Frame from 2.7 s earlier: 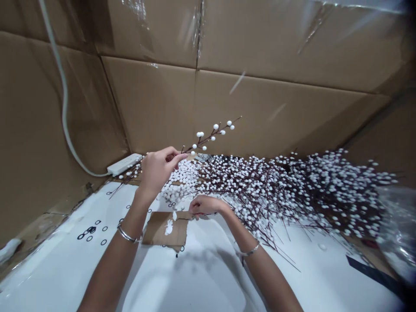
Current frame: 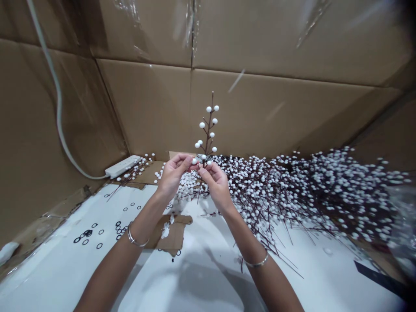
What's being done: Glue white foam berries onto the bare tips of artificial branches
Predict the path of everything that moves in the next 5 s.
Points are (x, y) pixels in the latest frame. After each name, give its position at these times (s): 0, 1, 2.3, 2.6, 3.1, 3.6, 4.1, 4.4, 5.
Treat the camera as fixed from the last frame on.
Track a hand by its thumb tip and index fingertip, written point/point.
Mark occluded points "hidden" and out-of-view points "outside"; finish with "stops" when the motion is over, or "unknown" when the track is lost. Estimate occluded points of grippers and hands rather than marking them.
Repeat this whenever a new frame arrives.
brown branch with white berries: (206, 148) (204, 151) (205, 148) (213, 147) (217, 150) (234, 152) (227, 154) (215, 160) (205, 167)
left hand: (194, 157)/(193, 159) (199, 162)/(196, 163) (200, 163)/(196, 165) (196, 159)/(199, 162) (210, 179)/(209, 182) (190, 172)/(191, 176) (186, 187)/(187, 186) (182, 167)/(184, 162) (191, 162)/(189, 157)
right hand: (201, 169)/(202, 173) (202, 169)/(207, 177) (202, 167)/(204, 174) (207, 163)/(205, 167) (220, 161)/(223, 152) (231, 155)/(230, 152) (224, 157)/(223, 155) (212, 161)/(210, 162) (200, 170)/(206, 176)

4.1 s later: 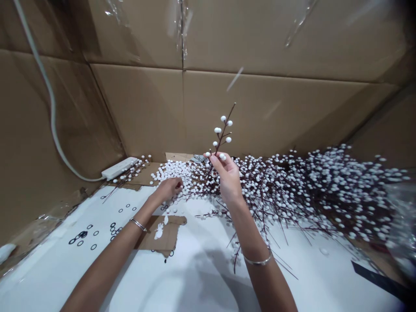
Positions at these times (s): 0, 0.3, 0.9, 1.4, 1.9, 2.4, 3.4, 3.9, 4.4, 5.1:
brown branch with white berries: (216, 154) (203, 161) (193, 167) (195, 168) (194, 169) (194, 168) (198, 167) (194, 165) stops
white foam berry: hidden hidden (178, 161) (183, 162) (183, 164) (183, 163) (187, 164) (183, 161) (185, 162) (186, 164)
left hand: (181, 188)/(182, 187) (174, 168)/(176, 163) (179, 163)/(178, 158) (183, 165)/(180, 161) (185, 166)/(181, 162) (185, 167)/(181, 162) (189, 167)/(185, 163) (187, 165)/(183, 155) (186, 162)/(184, 158) (186, 164)/(188, 160)
right hand: (212, 157)/(212, 155) (201, 162)/(199, 162) (188, 171)/(195, 176) (189, 171)/(196, 175) (189, 171)/(195, 176) (189, 170)/(194, 175) (192, 168)/(197, 173) (191, 167)/(192, 170) (191, 168)/(191, 168) (190, 170)/(191, 172)

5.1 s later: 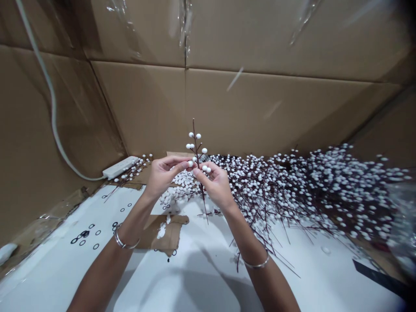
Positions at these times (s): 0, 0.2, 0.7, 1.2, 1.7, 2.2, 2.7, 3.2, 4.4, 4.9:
brown branch with white berries: (198, 166) (199, 166) (204, 164) (209, 162) (209, 158) (221, 171) (214, 172) (204, 178) stops
white foam berry: (190, 163) (192, 163) (195, 161) (202, 157) hidden hidden hidden hidden hidden hidden
white foam berry: hidden hidden hidden hidden hidden hidden hidden (179, 161) (193, 161) (193, 163)
left hand: (191, 164)/(192, 159) (192, 164)/(192, 160) (189, 160)/(193, 151) (204, 188)/(206, 196) (202, 181)/(200, 183) (180, 178)/(180, 180) (179, 188)/(180, 189) (180, 164)/(179, 158) (194, 166)/(190, 160) (195, 167)/(191, 161)
right hand: (195, 169)/(196, 172) (195, 168)/(196, 171) (199, 165)/(198, 166) (206, 162)/(206, 165) (223, 160)/(219, 146) (224, 155)/(226, 155) (214, 159)/(217, 158) (201, 166)/(206, 168) (197, 168)/(202, 173) (197, 168)/(201, 172)

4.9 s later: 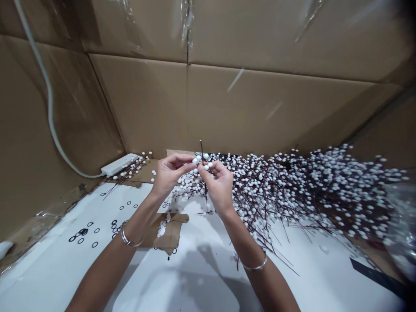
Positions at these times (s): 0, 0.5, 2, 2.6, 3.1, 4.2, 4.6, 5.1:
brown branch with white berries: (205, 178) (204, 179) (211, 179) (203, 200) (204, 201) (204, 198) (202, 194) (205, 186)
white foam berry: (195, 161) (195, 161) (208, 165) hidden hidden hidden hidden hidden
white foam berry: hidden hidden hidden (189, 158) (192, 159) (194, 161) (194, 160) (209, 150)
left hand: (197, 165)/(193, 159) (197, 166)/(193, 155) (180, 183)/(179, 183) (189, 159)/(189, 154) (192, 161)/(192, 156) (195, 162)/(192, 159) (194, 163)/(191, 160) (199, 172)/(202, 155)
right hand: (200, 166)/(204, 170) (200, 166)/(203, 168) (222, 156)/(214, 158) (196, 169)/(195, 180) (198, 169)/(199, 179) (199, 168)/(195, 175) (199, 168)/(193, 174) (212, 160)/(203, 166)

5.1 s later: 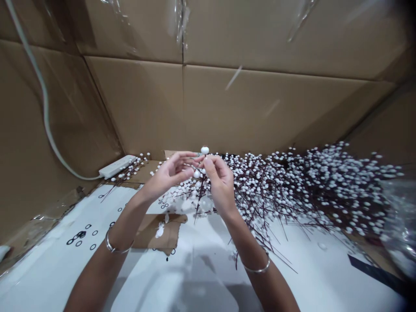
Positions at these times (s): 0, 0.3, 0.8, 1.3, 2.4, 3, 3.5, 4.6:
brown branch with white berries: (201, 186) (199, 186) (125, 163) (131, 165) (125, 167) stops
brown branch with white berries: hidden hidden hidden hidden hidden (196, 141) (197, 141) (158, 116)
small cardboard glue applicator: (179, 218) (179, 218) (179, 218) (179, 218) (179, 218) (179, 218) (179, 218) (190, 162)
white foam berry: (205, 150) (203, 150) (136, 136) (142, 141) stops
left hand: (195, 172)/(198, 156) (205, 185)/(201, 185) (133, 155)/(130, 155) (142, 160)/(134, 160) (179, 174)/(179, 173) (189, 173)/(191, 179) (193, 174)/(194, 178) (165, 154)/(167, 155)
right hand: (207, 160)/(199, 166) (208, 158)/(199, 163) (207, 162)/(211, 149) (207, 163)/(208, 152) unknown

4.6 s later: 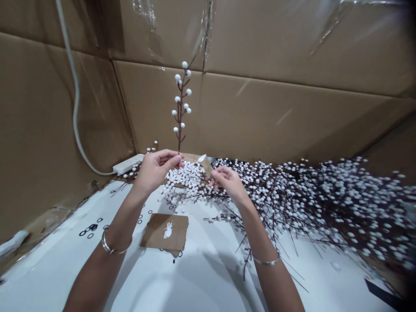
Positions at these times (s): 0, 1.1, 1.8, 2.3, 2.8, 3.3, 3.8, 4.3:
brown branch with white berries: (180, 120) (204, 136) (206, 138) (216, 147) (216, 147) (217, 147) (218, 146) (226, 151)
small cardboard glue applicator: (207, 166) (212, 157) (235, 147) (238, 147) (235, 148) (236, 148) (278, 141) (262, 144)
left hand: (183, 156)/(184, 158) (199, 168)/(200, 171) (198, 169)/(199, 172) (203, 176)/(203, 180) (203, 175)/(202, 180) (202, 176)/(202, 180) (200, 176)/(199, 179) (205, 181)/(203, 184)
right hand: (211, 173)/(213, 176) (219, 170)/(217, 169) (237, 163)/(236, 164) (241, 162)/(239, 164) (239, 162)/(237, 165) (238, 162)/(238, 165) (272, 158)/(274, 159) (260, 160)/(259, 160)

